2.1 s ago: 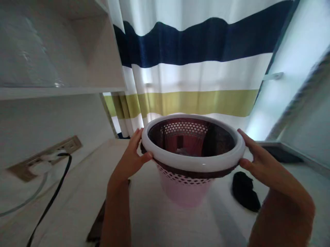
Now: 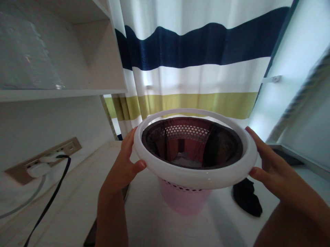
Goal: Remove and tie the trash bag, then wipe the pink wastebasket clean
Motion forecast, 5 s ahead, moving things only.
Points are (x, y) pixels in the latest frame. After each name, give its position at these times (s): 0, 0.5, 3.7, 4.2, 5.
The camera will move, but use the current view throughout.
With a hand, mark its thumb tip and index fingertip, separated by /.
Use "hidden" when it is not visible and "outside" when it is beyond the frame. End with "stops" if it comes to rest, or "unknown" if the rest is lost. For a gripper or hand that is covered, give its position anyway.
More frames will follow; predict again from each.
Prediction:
white plastic rim ring: (195, 148) (200, 151) hidden outside (298, 182)
right hand: (242, 166)/(249, 131) (252, 174)/(261, 131) unknown

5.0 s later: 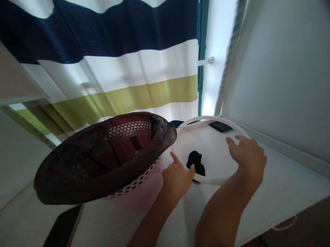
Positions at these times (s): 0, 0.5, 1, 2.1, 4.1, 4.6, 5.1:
white plastic rim ring: (212, 150) (201, 157) (199, 160) (200, 167) (186, 181) stops
black trash bag: (108, 158) (108, 158) (108, 158) (108, 158) (102, 158) (98, 161) (88, 165)
left hand: (192, 165)/(173, 152) (185, 175)/(170, 158) (183, 178)/(172, 164) (190, 177)/(177, 162) (50, 172)/(67, 162) (53, 163)/(58, 157) (34, 171)/(45, 162)
right hand: (229, 138)/(237, 138) (220, 143)/(226, 152) (217, 143)/(225, 151) (209, 137)/(214, 147) (163, 155)/(163, 151) (163, 143)/(161, 134) unknown

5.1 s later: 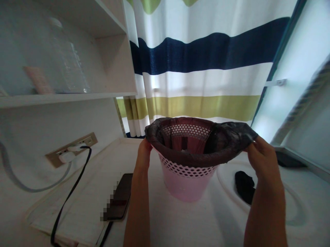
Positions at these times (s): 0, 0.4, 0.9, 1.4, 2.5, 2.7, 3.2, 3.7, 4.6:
black trash bag: (195, 143) (193, 142) (194, 142) (193, 142) (197, 141) (197, 141) (197, 140) (198, 144) (204, 147)
left hand: (152, 136)/(156, 133) (149, 134)/(151, 126) (149, 136)/(148, 126) (138, 137)/(141, 129) (124, 139)/(122, 131) (133, 137)/(134, 129) (155, 135)/(156, 128) (156, 136)/(151, 123) (168, 144)/(173, 126)

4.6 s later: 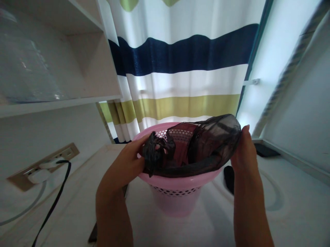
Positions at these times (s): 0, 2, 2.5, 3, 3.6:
black trash bag: (192, 151) (187, 113) (189, 171) (204, 201) (201, 205)
left hand: (154, 153)/(159, 133) outside (146, 83)/(149, 84) (140, 154)/(135, 124) (192, 161)/(188, 148)

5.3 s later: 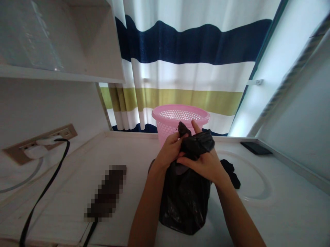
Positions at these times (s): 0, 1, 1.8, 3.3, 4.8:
black trash bag: (186, 189) (184, 186) (179, 187) (175, 183) (173, 183)
left hand: (190, 135)/(191, 142) (191, 152)/(195, 151) (183, 153)/(187, 148) (179, 136)/(180, 141) (170, 138)/(171, 139)
right hand: (185, 157)/(191, 127) (196, 136)/(187, 138) (197, 151)/(195, 128) (197, 154)/(188, 145) (206, 179)/(188, 170)

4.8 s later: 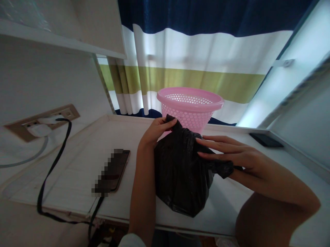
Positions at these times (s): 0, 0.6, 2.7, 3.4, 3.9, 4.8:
black trash bag: (183, 172) (183, 174) (187, 181) (187, 182) (187, 182) (194, 186)
left hand: (177, 121)/(179, 124) (174, 126)/(176, 128) (176, 129)/(175, 133) (176, 129)/(175, 133) (176, 129)/(175, 133) (193, 166)/(189, 147)
right hand: (221, 170)/(201, 158) (230, 200)/(199, 191) unknown

